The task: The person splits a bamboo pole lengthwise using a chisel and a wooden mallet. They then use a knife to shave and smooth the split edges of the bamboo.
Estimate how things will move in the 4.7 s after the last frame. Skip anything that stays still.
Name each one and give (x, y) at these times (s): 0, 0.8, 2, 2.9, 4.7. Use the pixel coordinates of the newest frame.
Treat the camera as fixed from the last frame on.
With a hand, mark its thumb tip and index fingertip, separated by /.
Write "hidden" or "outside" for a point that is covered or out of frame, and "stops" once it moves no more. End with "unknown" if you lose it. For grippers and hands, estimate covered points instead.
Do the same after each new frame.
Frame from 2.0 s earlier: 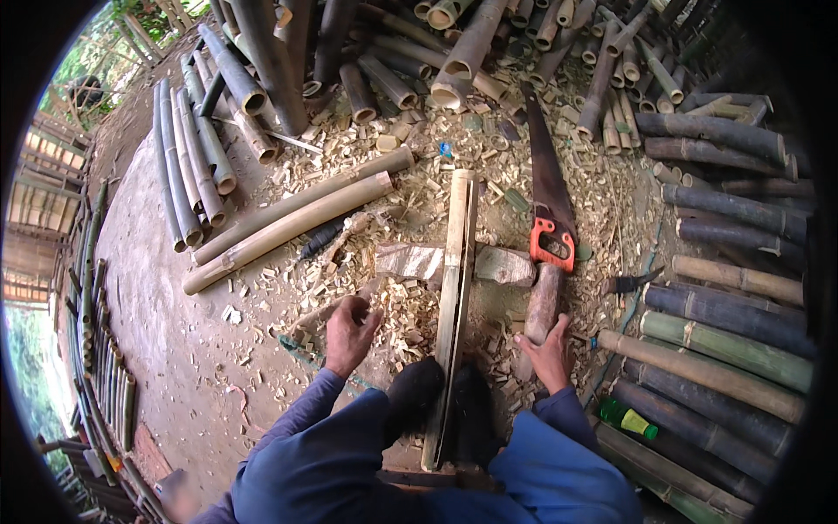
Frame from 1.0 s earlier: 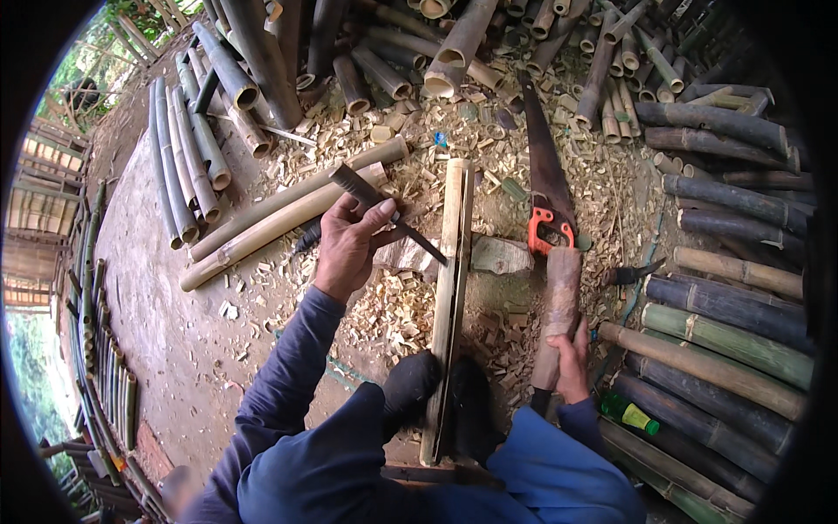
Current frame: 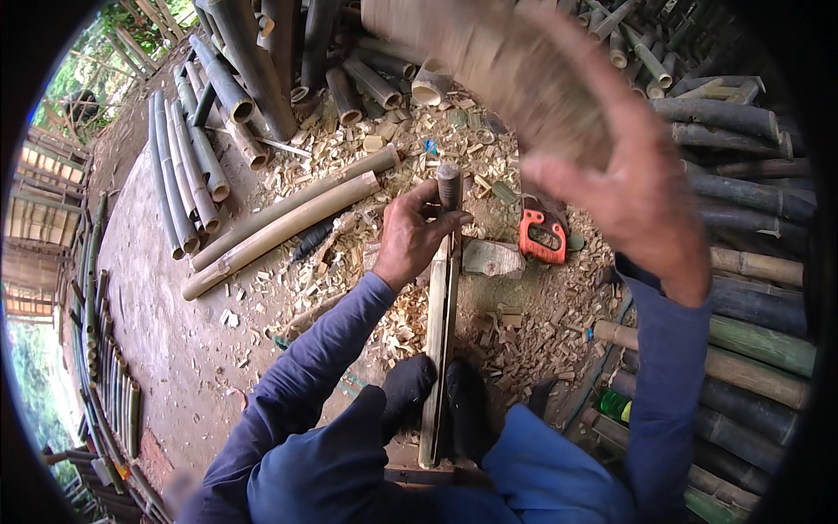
metal chisel: (449, 203) (345, 275) (356, 308) stops
wooden mallet: (524, 79) (577, 219) stops
curved knife with wooden handle: (540, 400) (540, 400) (478, 333) (475, 262) (461, 300)
left hand: (465, 216)/(455, 200) (350, 281)/(339, 266) (452, 335)/(437, 327) (453, 333)/(445, 325) (457, 326)/(443, 317)
right hand: (541, 163)/(524, 34) (583, 264)/(604, 249) (483, 316)/(467, 307) (478, 236)/(465, 233) (462, 311)/(467, 286)

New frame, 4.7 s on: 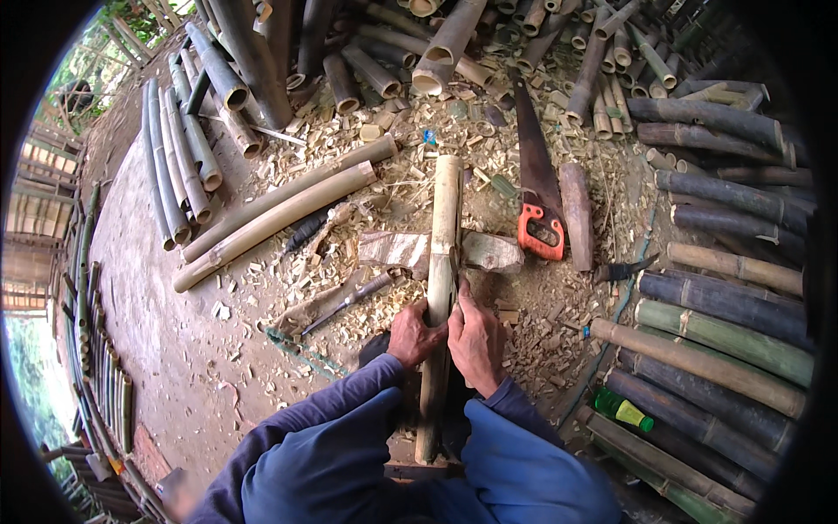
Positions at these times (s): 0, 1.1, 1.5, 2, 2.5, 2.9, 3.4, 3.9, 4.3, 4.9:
split bamboo pole: (440, 305) (436, 303) (440, 304) (440, 307) (438, 307) (439, 307) (439, 307) (437, 306) (438, 308) (428, 236)
curved knife with wooden handle: (457, 295) (456, 280) (470, 225) (472, 318) (494, 261) (471, 315) (471, 300) (493, 220) (507, 268) (583, 336)
left hand: (452, 321)/(437, 311) (449, 324)/(435, 311) (451, 325)/(440, 309) (444, 327)/(444, 309) (445, 331)/(442, 314) (447, 329)/(435, 313) (451, 330)/(435, 315) (449, 330)/(442, 312) (453, 327)/(438, 288) (437, 260)/(446, 255)
right hand: (458, 306)/(463, 280) (456, 286)/(463, 258) (474, 202)/(474, 190) (479, 295)/(465, 287) (501, 237)/(485, 226) (478, 294)/(465, 284) (476, 277)/(466, 276) (491, 195)/(479, 193) (513, 247)/(499, 243) (589, 314)/(581, 310)

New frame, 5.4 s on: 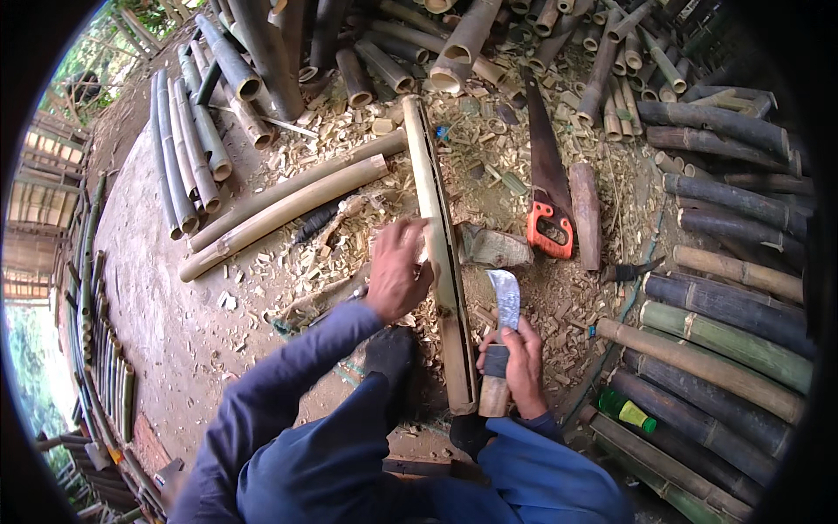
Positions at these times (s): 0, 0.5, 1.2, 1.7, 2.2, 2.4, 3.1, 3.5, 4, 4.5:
split bamboo pole: (441, 255) (454, 249) (452, 241) (451, 240) (451, 237) (452, 239) (450, 237) (451, 235) (450, 239) (453, 252)
curved knife with wooden handle: (500, 343) (514, 339) (478, 379) (474, 374) (473, 364) (477, 374) (477, 313) (479, 288) (525, 179) (482, 311)
left hand: (431, 267)/(435, 237) (479, 325)/(464, 307) (450, 338)/(437, 323) (449, 338)/(441, 322) (443, 337)/(440, 320) (444, 337)/(443, 320) (444, 338)/(440, 320) (447, 338)/(442, 322) (445, 346)/(441, 327) (444, 364)/(429, 337)
right hand: (506, 326)/(494, 311) (525, 326)/(518, 310) (479, 362)/(468, 355) (476, 354)/(464, 348) (473, 342)/(462, 340) (479, 355)/(467, 349) (480, 291)/(469, 291) (479, 268)/(471, 271) (526, 150)/(513, 147) (485, 287)/(471, 280)

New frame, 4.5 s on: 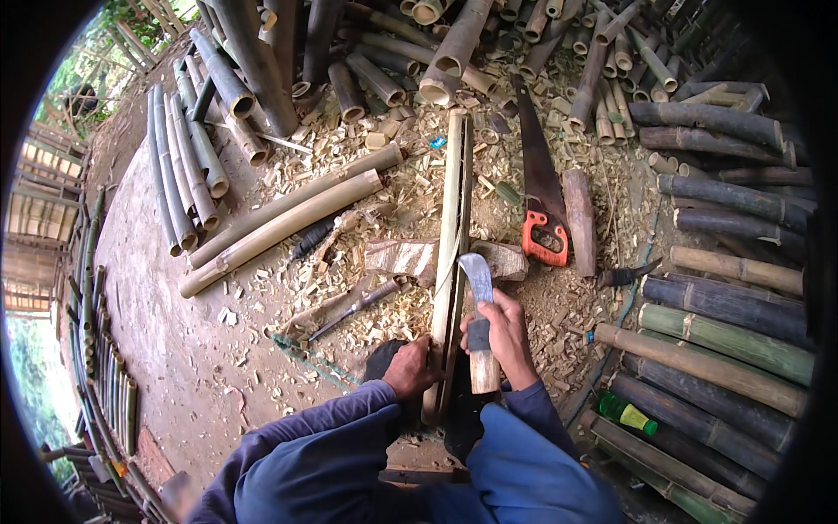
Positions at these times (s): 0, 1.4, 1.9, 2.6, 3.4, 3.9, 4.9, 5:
split bamboo pole: (452, 265) (450, 250) (448, 251) (448, 244) (447, 242) (449, 264) (454, 267) (454, 268)
curved knife with wooden handle: (481, 322) (485, 356) (473, 362) (463, 356) (464, 288) (466, 288) (501, 225) (497, 296)
left hand: (445, 375)/(430, 349) (452, 341)/(435, 315) (454, 340)/(440, 315) (456, 338)/(436, 322) (448, 336)/(432, 323) (450, 371)/(429, 345) (440, 374)/(434, 344) (442, 373)/(436, 344)
right hand: (483, 299)/(470, 292) (486, 336)/(474, 325) (473, 370)/(474, 346) (462, 362)/(467, 341) (458, 273)/(462, 273) (460, 267)/(464, 268) (497, 192)/(480, 190) (502, 268)/(486, 263)

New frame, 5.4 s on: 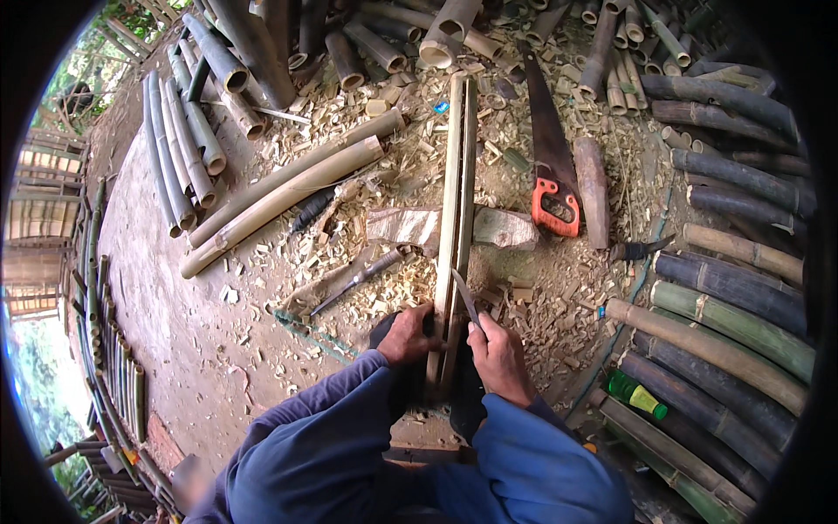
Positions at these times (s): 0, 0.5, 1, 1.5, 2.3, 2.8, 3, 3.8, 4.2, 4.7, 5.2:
curved knife with wooden handle: (478, 327) (476, 252) (480, 154) (510, 269) (489, 292) (516, 161) (518, 195) (492, 169) (487, 122) (494, 311) (484, 352)
left hand: (444, 345)/(440, 316) (447, 345)/(438, 320) (447, 346)/(437, 321) (457, 344)/(440, 302) (461, 344)/(435, 315) (462, 344)/(435, 318) (462, 346)/(435, 318) (461, 344)/(436, 314) (461, 345)/(436, 314) (450, 322)/(440, 284) (462, 318)/(438, 290)
right hand: (474, 323)/(477, 329) (472, 233)/(477, 245) (474, 130)/(477, 133) (509, 239)/(496, 230) (491, 269)/(483, 274) (516, 140)/(510, 147) (516, 165)/(507, 167) (492, 144)/(485, 152) (484, 100)/(478, 108) (495, 288)/(482, 277) (488, 332)/(475, 328)

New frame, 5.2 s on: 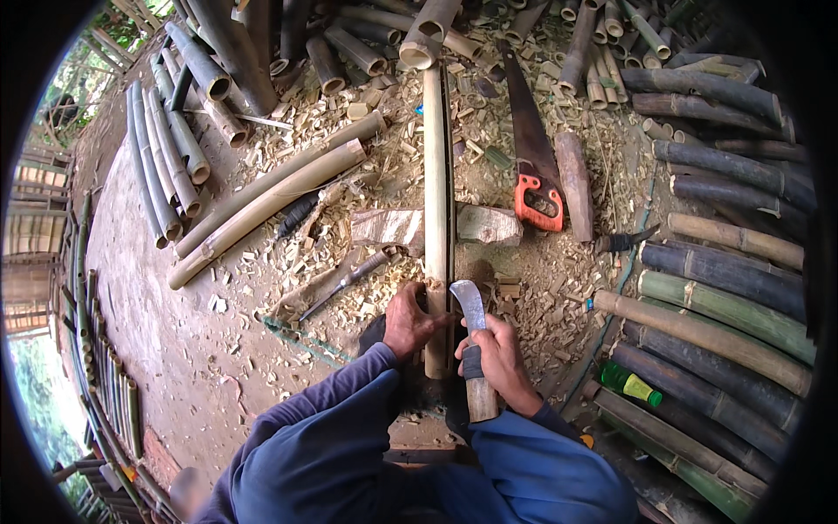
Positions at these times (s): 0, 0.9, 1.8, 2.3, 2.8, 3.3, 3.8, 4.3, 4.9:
split bamboo pole: (439, 223) (439, 218) (440, 219) (437, 220) (436, 226) (522, 100) (600, 165) (568, 166) (490, 114)
curved knife with wooden handle: (474, 350) (489, 247) (478, 238) (470, 355) (525, 339) (556, 327) (780, 388) (744, 382) (540, 324)
left hand: (450, 317)/(425, 290) (439, 320)/(428, 287) (445, 321)/(431, 291) (450, 318)/(422, 290) (448, 278)/(439, 269) (487, 290)/(470, 166) (621, 184)/(618, 108) (580, 161)/(586, 88) (470, 54)/(490, 19)
right hand: (477, 329)/(464, 326) (488, 219)/(473, 222) (482, 214)/(475, 223) (470, 342)/(464, 342) (529, 326)/(516, 319) (565, 303)/(555, 294) unknown

